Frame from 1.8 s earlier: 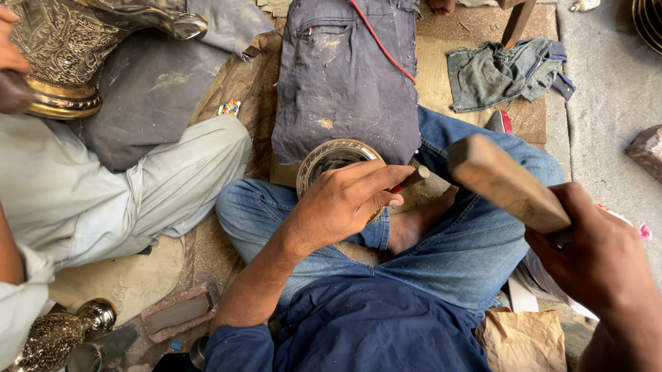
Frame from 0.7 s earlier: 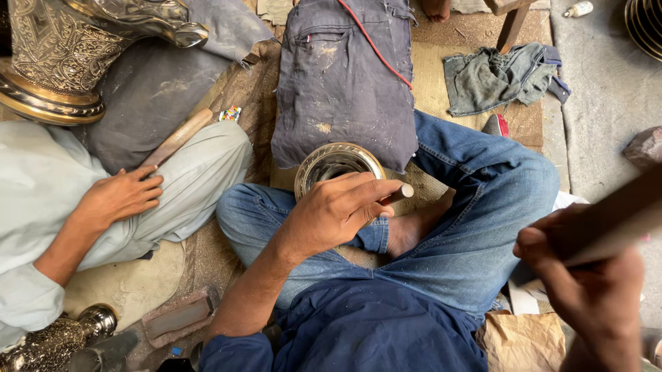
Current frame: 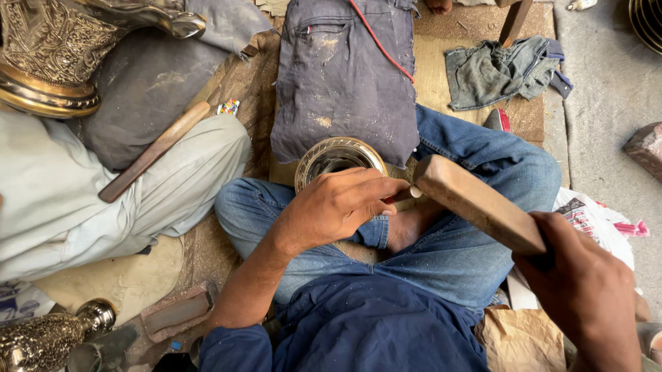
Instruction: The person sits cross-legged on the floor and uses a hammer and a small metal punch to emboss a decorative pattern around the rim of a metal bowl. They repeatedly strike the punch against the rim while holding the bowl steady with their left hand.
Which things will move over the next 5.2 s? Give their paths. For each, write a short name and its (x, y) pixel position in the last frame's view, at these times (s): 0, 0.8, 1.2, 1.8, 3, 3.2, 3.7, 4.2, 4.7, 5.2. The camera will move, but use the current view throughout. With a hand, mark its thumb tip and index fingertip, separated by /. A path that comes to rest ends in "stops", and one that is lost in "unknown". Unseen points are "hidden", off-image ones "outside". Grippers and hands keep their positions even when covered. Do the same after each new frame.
wooden mallet stick: (488, 209) (497, 209) (508, 208) (517, 181) (479, 228) (484, 227) (517, 217) (487, 217) (585, 232) (497, 203)
metal punch with red band: (400, 195) (403, 195) (407, 194) (392, 185) (396, 203) (396, 204) (399, 202) (396, 201) (397, 190) (384, 205)
left hand: (391, 213)/(403, 182) (393, 213)/(407, 182) (394, 211)/(410, 180) (391, 204)/(399, 173) (383, 218)/(401, 193) (383, 216)/(401, 193) (382, 217)/(403, 191) (383, 215)/(406, 188) (386, 207)/(401, 178) (373, 222)/(389, 196)
right hand: (514, 257)/(535, 223) (520, 247)/(543, 230) (517, 251)/(543, 233) (518, 222)/(546, 208) (503, 253)/(525, 229) (506, 253)/(527, 230) (508, 253)/(530, 228) (509, 258)/(527, 227) (522, 233)/(535, 226) (506, 251)/(531, 228)

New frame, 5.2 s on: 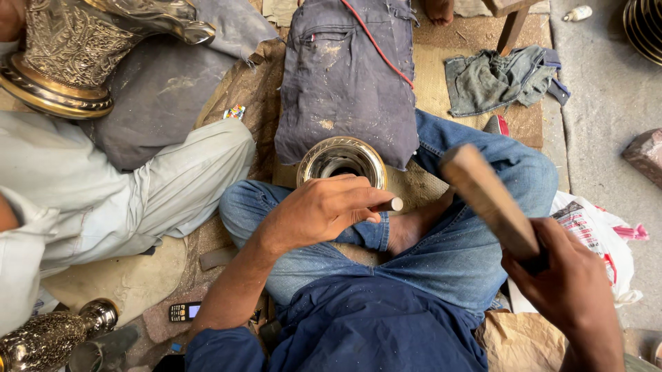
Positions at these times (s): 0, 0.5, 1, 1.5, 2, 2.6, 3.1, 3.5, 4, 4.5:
wooden mallet stick: (494, 207) (506, 226) (468, 236) (507, 234) (478, 231) (483, 228) (580, 261) (523, 208) (576, 225) (482, 239)
metal punch with red band: (385, 206) (383, 210) (385, 213) (386, 215) (389, 214) (392, 212) (392, 203) (380, 200) (380, 210) (382, 219)
left hand: (374, 222)/(389, 196) (370, 221)/(391, 200) (373, 225)/(396, 202) (372, 227)/(394, 204) (372, 230)/(398, 205) (374, 227)/(401, 202) (380, 221)/(399, 192) (370, 217)/(387, 191) (370, 228)/(388, 202) (370, 233)/(391, 211)
right hand: (504, 253)/(528, 231) (487, 275)/(506, 232) (491, 276)/(509, 233) (495, 275)/(508, 229) (496, 272)/(511, 228) (495, 269)/(512, 228) (518, 256)/(550, 234) (497, 248)/(524, 225) (504, 253)/(523, 236) (509, 260)/(526, 233)

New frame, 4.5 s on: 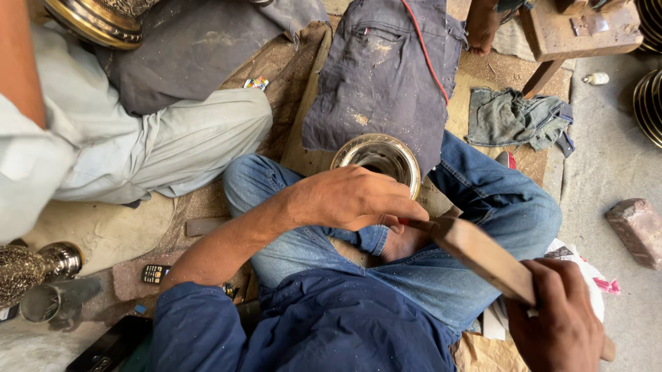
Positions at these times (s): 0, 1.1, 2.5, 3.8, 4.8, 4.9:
wooden mallet stick: (491, 265) (523, 268) (562, 302) (542, 284) (545, 278) (508, 271)
metal punch with red band: (416, 224) (420, 225) (405, 194) (415, 224) stops
left hand: (399, 236)/(427, 219) (398, 234)/(430, 219) (395, 217)/(415, 188) (391, 235)/(416, 219) (391, 234)/(420, 224) (391, 235)/(420, 226)
right hand: (514, 289)/(537, 266) (506, 287)/(529, 267) (499, 272)/(526, 265) (495, 304)/(517, 284) (512, 309)/(542, 278) (514, 308)/(544, 278)

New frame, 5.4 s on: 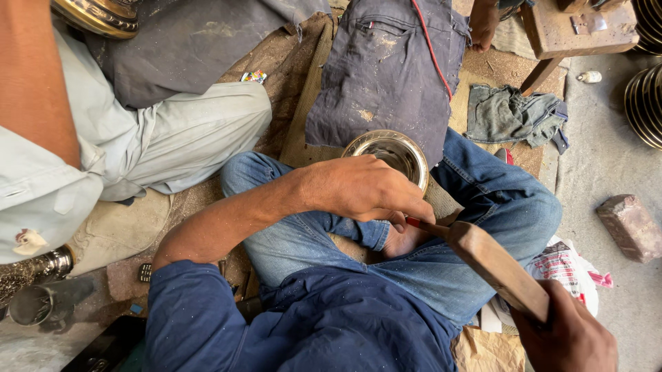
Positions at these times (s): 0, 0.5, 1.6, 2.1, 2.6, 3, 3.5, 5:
wooden mallet stick: (502, 272) (501, 255) (558, 277) (490, 271) (527, 284) (520, 283) (509, 279) (450, 190)
metal punch with red band: (426, 226) (430, 219) (412, 226) (415, 231) (416, 234) (417, 236) (420, 236) (326, 167)
round brass bowl with embossed rim: (385, 170) (384, 172) (385, 171) (387, 171) (388, 173) (388, 174) (388, 173) (403, 189)
left hand: (401, 233)/(427, 224) (408, 232)/(435, 213) (390, 229)/(418, 225) (391, 235)/(418, 229) (392, 238)/(419, 234) (393, 240)/(421, 234) (395, 238)/(424, 233) (340, 177)/(339, 164)
right hand: (517, 304)/(545, 281) (504, 285)/(520, 278) (498, 289)/(522, 276) (504, 293)/(530, 274) (498, 296)/(525, 281) (500, 298)/(523, 282) (503, 298)/(526, 281) (424, 246)/(442, 203)

